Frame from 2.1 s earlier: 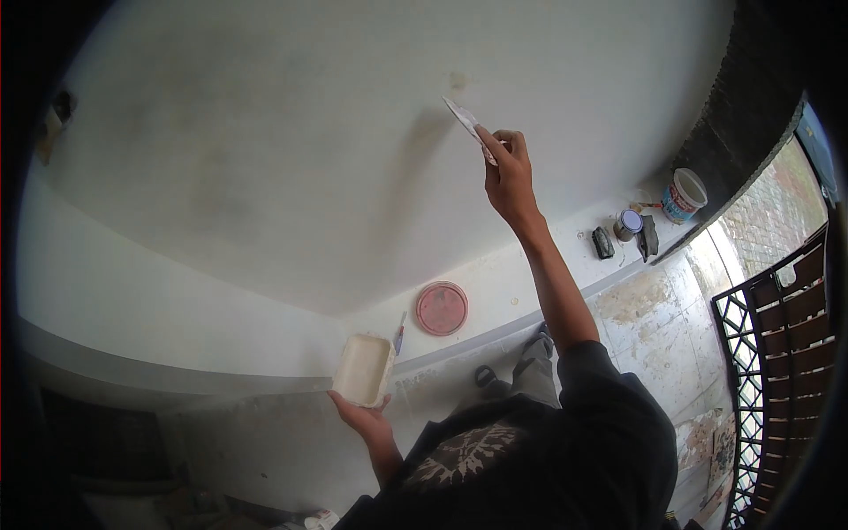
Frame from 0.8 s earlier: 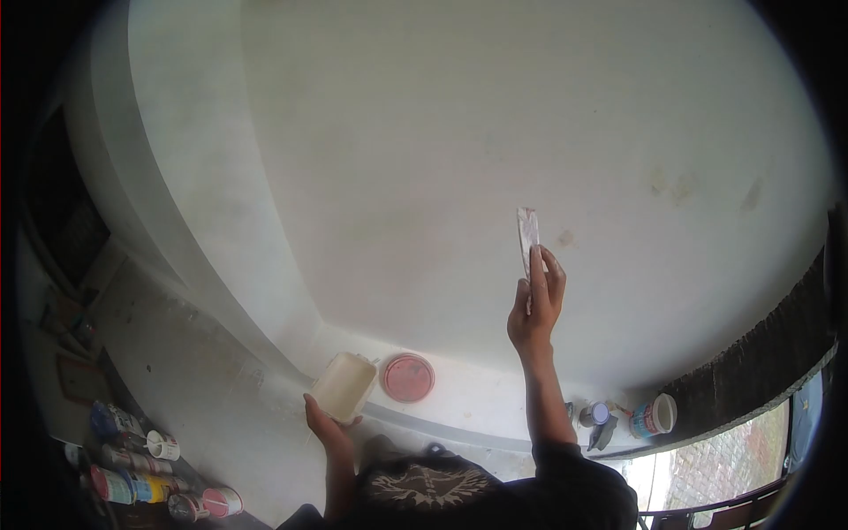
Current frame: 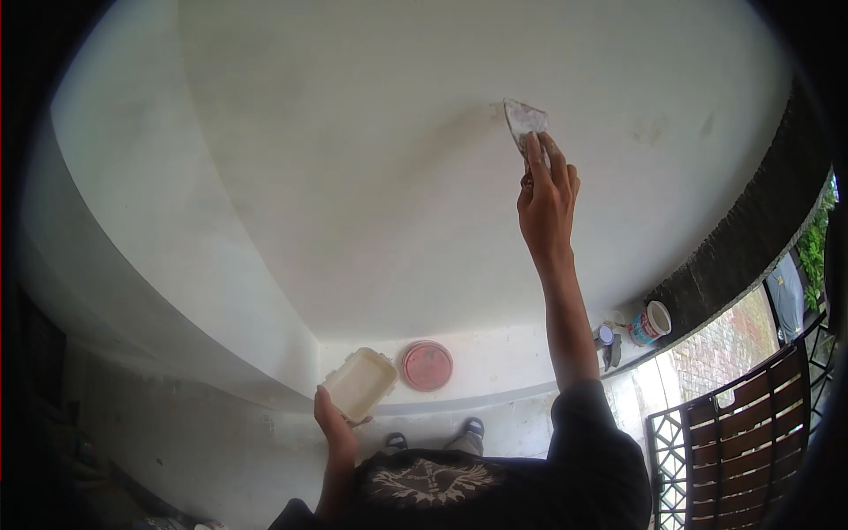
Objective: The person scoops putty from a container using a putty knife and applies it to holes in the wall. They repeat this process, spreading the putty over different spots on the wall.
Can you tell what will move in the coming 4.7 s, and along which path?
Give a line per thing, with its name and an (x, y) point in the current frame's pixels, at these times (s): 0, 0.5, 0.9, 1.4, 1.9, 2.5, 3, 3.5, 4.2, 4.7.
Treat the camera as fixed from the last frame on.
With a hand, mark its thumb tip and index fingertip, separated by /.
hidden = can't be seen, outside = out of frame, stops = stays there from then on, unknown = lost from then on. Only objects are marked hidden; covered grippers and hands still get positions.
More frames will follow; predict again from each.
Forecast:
metal putty knife: (527, 131) (518, 138) (519, 128) (561, 144) (494, 177) (505, 152) (491, 215) (417, 376) (396, 395) (395, 403)
cream rectangular putty container: (359, 384) (358, 379) (355, 380) (345, 376) (348, 375) (358, 377) (364, 380) (366, 386) (370, 390) (374, 393)
left hand: (318, 389)/(334, 381) (317, 379)/(334, 372) (313, 381)/(331, 372) (304, 381)/(322, 371) (306, 377)/(324, 367) (315, 378)/(334, 368) (321, 381)/(337, 371) (334, 385)/(338, 374) (340, 390)/(342, 375) (345, 392)/(348, 378)
right hand: (530, 173)/(528, 140) (524, 169)/(525, 146) (537, 135)/(534, 154) (570, 154)/(565, 157) (507, 203)/(496, 178) (521, 186)/(508, 153) (509, 235)/(501, 216) (429, 381)/(433, 376) (413, 398)/(410, 389) (410, 403)/(408, 395)

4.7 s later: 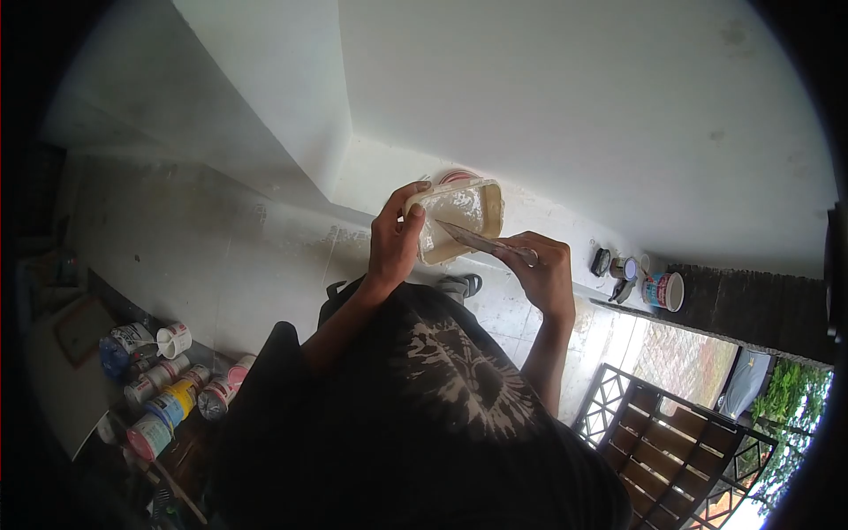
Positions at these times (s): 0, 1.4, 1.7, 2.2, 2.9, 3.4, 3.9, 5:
metal putty knife: (480, 242) (565, 209) (557, 208) (745, 101) (705, 64) (764, 70) (742, 83) (734, 84)
cream rectangular putty container: (454, 219) (461, 220) (475, 216) (469, 197) (448, 199) (446, 195) (425, 193) (407, 186)
left hand: (419, 205)/(424, 186) (406, 192)/(432, 194) (422, 187)/(447, 184) (414, 187)/(436, 176) (400, 215)/(414, 196) (389, 202)/(410, 184) (366, 194)/(390, 179) (345, 178)/(372, 169)
right hand: (499, 250)/(501, 239) (582, 236)/(576, 228) (583, 233)/(568, 226) (733, 130)/(741, 121) (699, 98)/(715, 89) (741, 88)/(761, 87) (750, 101)/(753, 92) (717, 107)/(737, 95)

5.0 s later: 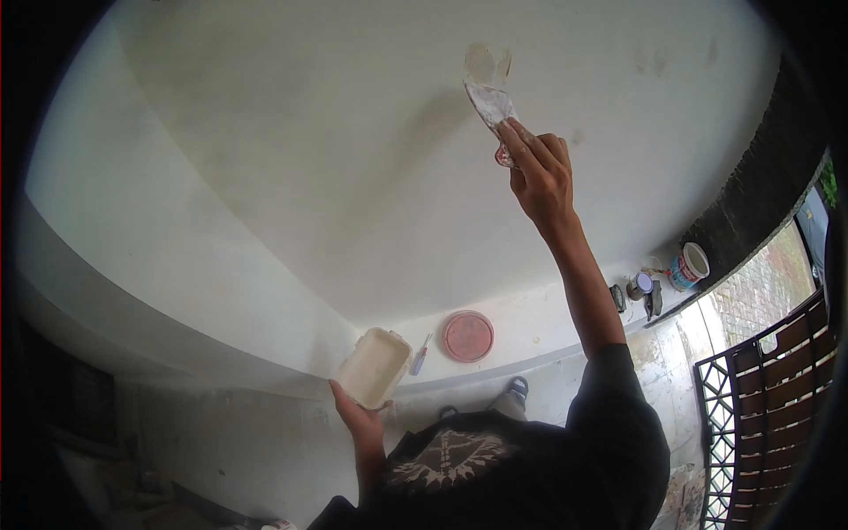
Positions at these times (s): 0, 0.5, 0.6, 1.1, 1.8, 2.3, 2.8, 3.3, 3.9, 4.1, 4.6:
metal putty knife: (496, 113) (495, 110) (507, 70) (506, 86) (555, 90) (541, 83) (509, 77) (500, 141) (477, 138) (476, 123) (485, 90)
cream rectangular putty container: (374, 368) (371, 369) (371, 369) (371, 367) (368, 369) (366, 369) (365, 368) (361, 369) (358, 374) stops
right hand: (508, 145)/(500, 122) (511, 145)/(502, 123) (517, 118)/(506, 94) (528, 104)/(528, 117) (576, 104)/(571, 108) (561, 99)/(555, 103) (533, 95)/(529, 99) (504, 166)/(506, 157) (478, 160)/(482, 149) (474, 147)/(480, 138) (487, 133)/(482, 105)

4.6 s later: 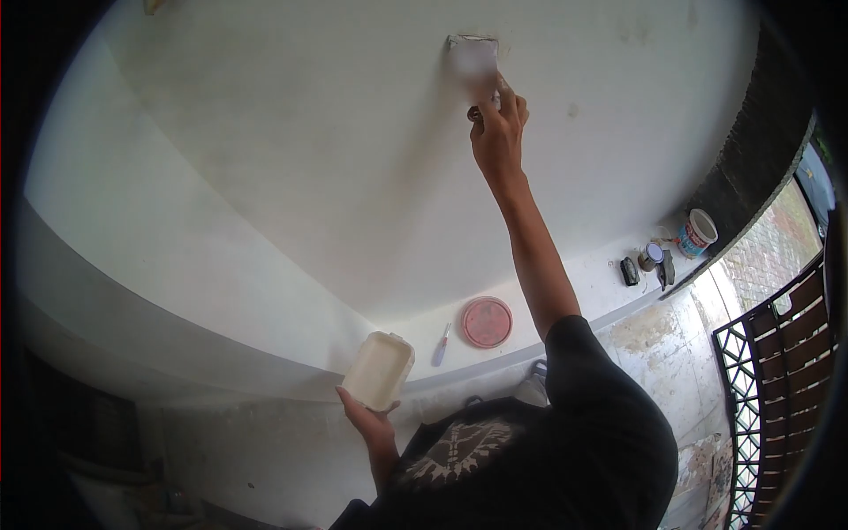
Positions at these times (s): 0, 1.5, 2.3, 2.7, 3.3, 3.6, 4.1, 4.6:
metal putty knife: (476, 69) (513, 104) (502, 46) (512, 47) (487, 52) (488, 46) (504, 33) (501, 45)
right hand: (483, 111)/(475, 84) (520, 120)/(509, 113) (507, 82)/(510, 58) (503, 90)/(504, 63) (485, 95)/(481, 70) (492, 88)/(481, 60) (524, 78)/(500, 44) (525, 90)/(496, 55)

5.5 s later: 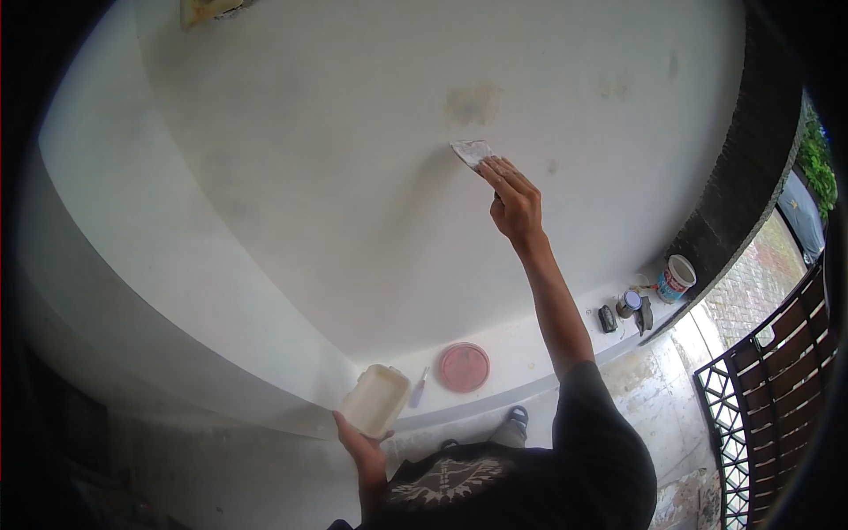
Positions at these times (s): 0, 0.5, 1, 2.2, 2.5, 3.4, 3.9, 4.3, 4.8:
metal putty knife: (477, 158) (488, 144) (504, 201) (598, 447) (611, 437) (652, 362) (663, 362) (648, 393) (635, 413)
cream rectangular putty container: (375, 401) (377, 395) (385, 396) (495, 383) (531, 419) (558, 427) (563, 431) (569, 429) (585, 432)
left hand: (333, 413)/(353, 399) (333, 406)/(353, 392) (341, 407)/(360, 392) (458, 386)/(471, 377) (497, 430)/(504, 418) (531, 442)/(531, 432) (539, 440)/(536, 431) (543, 440)/(540, 428) (561, 443)/(554, 430)
right hand: (499, 182)/(478, 158) (501, 180)/(483, 152) (531, 230)/(512, 200) (607, 453)/(605, 452) (619, 433)/(615, 432) (663, 373)/(659, 371) (675, 372)/(670, 369) (663, 397)/(658, 390) (651, 414)/(646, 408)

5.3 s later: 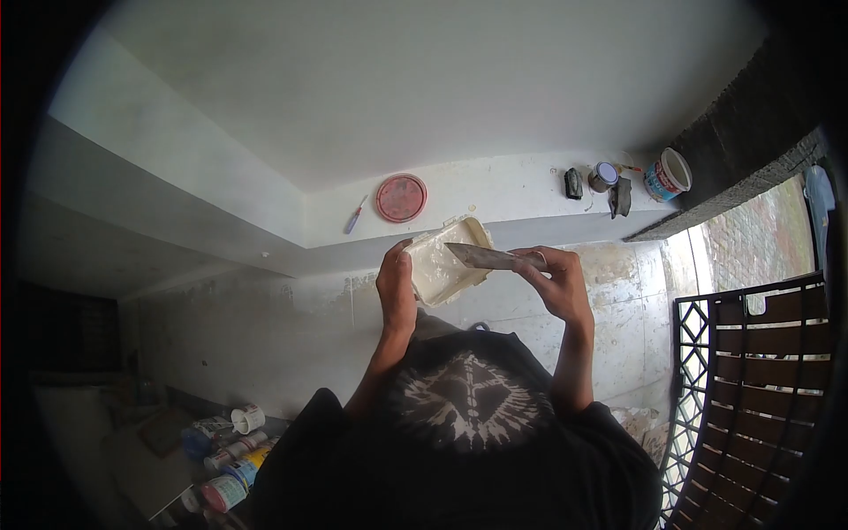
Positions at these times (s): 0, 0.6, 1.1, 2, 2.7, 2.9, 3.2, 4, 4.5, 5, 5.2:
metal putty knife: (488, 258) (486, 264) (485, 269) (466, 275) (484, 252) (478, 256) (468, 262) (458, 271) (460, 267) (518, 256) (567, 249)
cream rectangular putty container: (448, 261) (450, 263) (451, 263) (454, 263) (435, 257) (428, 251) (428, 254) (425, 263) (430, 258) (466, 270) (490, 257)
left hand: (401, 255)/(411, 243) (409, 256)/(415, 244) (413, 258)/(417, 244) (408, 259)/(418, 251) (393, 261)/(405, 255) (385, 258)/(393, 248) (386, 259)/(392, 249) (380, 268)/(391, 258) (384, 259)/(397, 250) (425, 263)/(445, 256) (440, 253)/(460, 247)
right hand: (518, 266)/(514, 257) (513, 267)/(512, 261) (511, 273)/(508, 265) (487, 272)/(485, 274) (505, 255)/(498, 253) (496, 257)/(489, 255) (486, 264)/(481, 260) (476, 270)/(472, 268) (479, 267)/(474, 264) (538, 269)/(529, 263) (587, 267)/(578, 261)

